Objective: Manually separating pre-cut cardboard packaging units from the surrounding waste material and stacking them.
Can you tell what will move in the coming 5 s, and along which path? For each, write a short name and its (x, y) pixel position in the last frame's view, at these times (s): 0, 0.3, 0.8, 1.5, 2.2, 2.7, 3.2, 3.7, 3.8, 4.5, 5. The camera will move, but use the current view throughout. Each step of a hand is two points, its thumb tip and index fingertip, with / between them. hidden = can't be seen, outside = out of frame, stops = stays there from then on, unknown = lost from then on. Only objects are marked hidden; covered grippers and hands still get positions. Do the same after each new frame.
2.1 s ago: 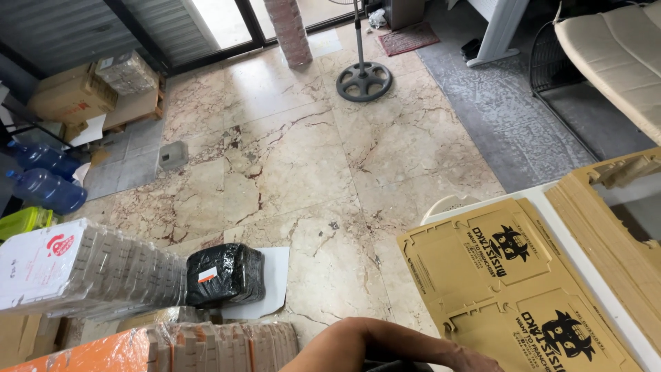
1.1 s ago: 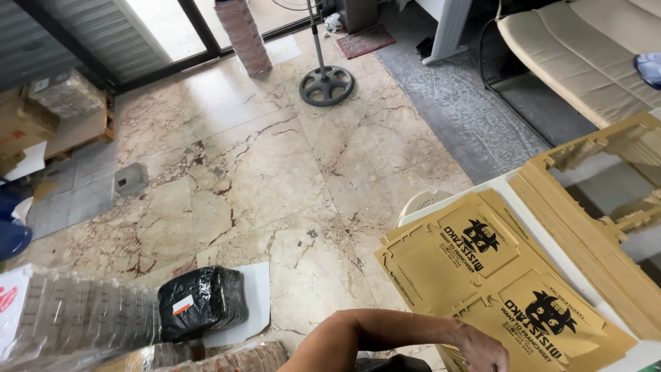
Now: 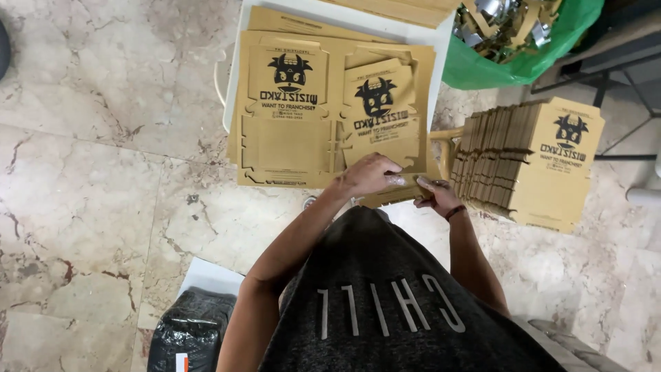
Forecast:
bundle of printed cardboard box blanks: (384, 129) (411, 162) (633, 198) (583, 166) (588, 164) (595, 155) hidden hidden hidden (497, 158) hidden
bundle of printed cardboard box blanks: (287, 112) (287, 112) (287, 112) (287, 112) (287, 112) (287, 112) (287, 112) (288, 113) (275, 101) (272, 90) (277, 94)
die-cut cardboard waste frame: (336, 116) (336, 116) (322, 121) (339, 116) (339, 116) (339, 116) (350, 121) (336, 110) (331, 106) (329, 108) (327, 112)
left hand: (403, 182)/(389, 185) (400, 189)/(394, 183) (396, 201)/(394, 200) (486, 197)/(471, 169) (539, 188)/(513, 174) (492, 201)/(492, 180) (264, 181)/(271, 175) (256, 167)/(254, 167) (246, 167)/(248, 169) (307, 158)/(307, 109) (305, 158)/(316, 116)
right hand: (416, 181)/(418, 187) (452, 194)/(450, 197) (657, 235)/outside (565, 215)/(553, 221) (581, 187)/(577, 192) (583, 187)/(600, 188) (360, 182)/(349, 183) (315, 168)/(317, 166) (318, 166)/(323, 164) (310, 164)/(307, 172) (317, 163)/(312, 166)

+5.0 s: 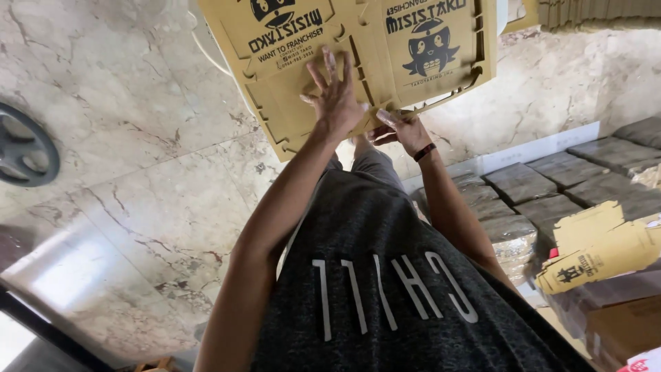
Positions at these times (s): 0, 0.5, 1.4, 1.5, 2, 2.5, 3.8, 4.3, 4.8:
left hand: (358, 105)/(347, 48) (353, 108)/(355, 56) (347, 105)/(355, 58) (348, 109)/(354, 57) (344, 103)/(357, 59) (348, 108)/(355, 58) (333, 156)/(326, 136) (327, 168)/(319, 121) (266, 67)/(249, 36)
right hand: (379, 111)/(372, 111) (371, 115)/(364, 131) (358, 132)/(356, 142) (354, 132)/(365, 145) (356, 126)/(368, 141) (357, 126)/(377, 140) (378, 102)/(371, 118) (380, 98)/(374, 115) (382, 106)/(373, 110)

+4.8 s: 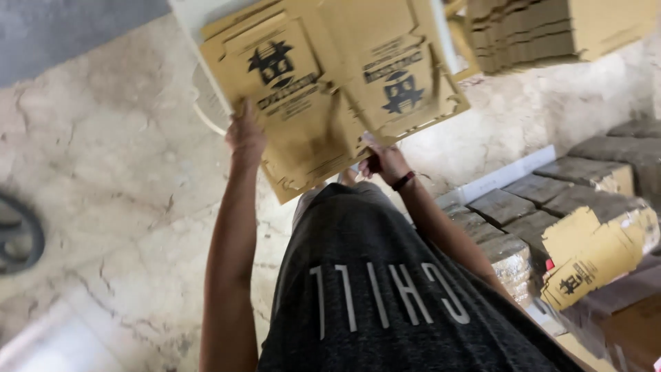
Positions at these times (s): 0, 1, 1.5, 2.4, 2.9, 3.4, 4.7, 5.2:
die-cut cardboard waste frame: (336, 85) (336, 86) (332, 85) (334, 85) (334, 90) (341, 91) outside outside
left hand: (263, 122)/(248, 100) (256, 134)/(249, 114) (255, 133)/(252, 113) (247, 138)/(252, 114) (254, 132)/(253, 113) (248, 137)/(249, 123) (153, 31)/outside outside
right hand: (366, 141)/(359, 147) (437, 95)/(454, 89) (435, 100)/(447, 93) (430, 48)/(405, 15) (432, 49)/(412, 36) (441, 50)/(426, 45) outside unknown

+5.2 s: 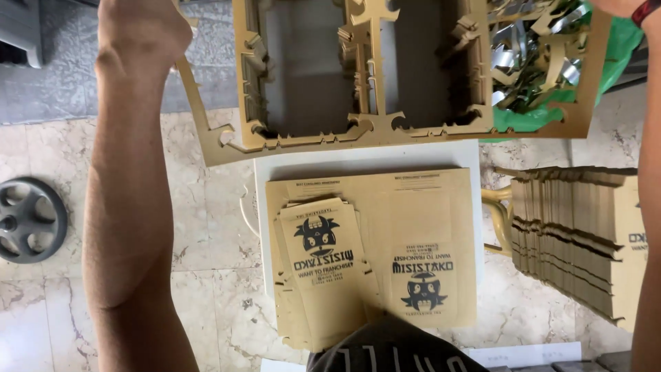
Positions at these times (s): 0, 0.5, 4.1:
bundle of printed cardboard box blanks: (325, 271) (325, 271) outside
die-cut cardboard waste frame: (376, 21) (360, 59) hidden
left hand: (157, 24)/(166, 23) (240, 75)/(256, 42) outside

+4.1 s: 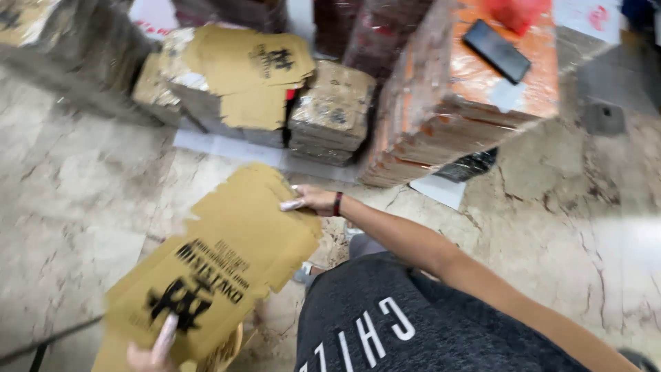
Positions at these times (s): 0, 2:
left hand: (148, 324)/(148, 312) (353, 249)/(323, 252)
right hand: (282, 207)/(274, 201) (544, 22)/(540, 1)

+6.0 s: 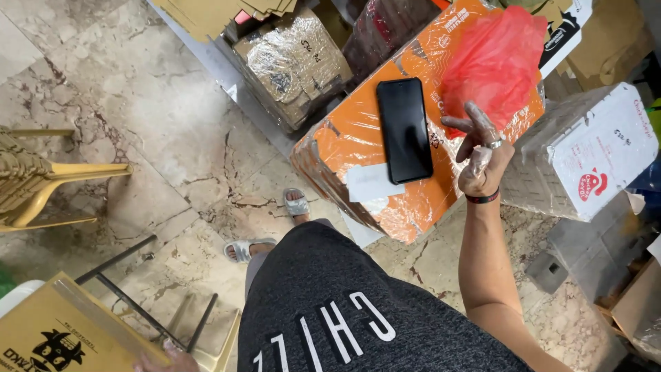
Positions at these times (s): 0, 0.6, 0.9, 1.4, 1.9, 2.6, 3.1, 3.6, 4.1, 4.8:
stack of printed cardboard sheets: (67, 341) (67, 341) (67, 341) (67, 341) (67, 341) (67, 341) (67, 341) outside outside outside
left hand: (164, 341)/(140, 352) (195, 321)/(165, 322) (198, 321)/(170, 322) (199, 313)/(172, 313) (199, 313)/(172, 313) (230, 318)/(221, 316) (244, 364)/(237, 362) outside outside outside
right hand: (481, 148)/(468, 107) (453, 156)/(432, 115) (469, 149)/(458, 112) (446, 153)/(466, 103) (470, 170)/(476, 108) (433, 151)/(440, 119) (159, 241)/(161, 223) (59, 275)/(57, 265) (61, 281)/(54, 268) (33, 288)/(25, 280)

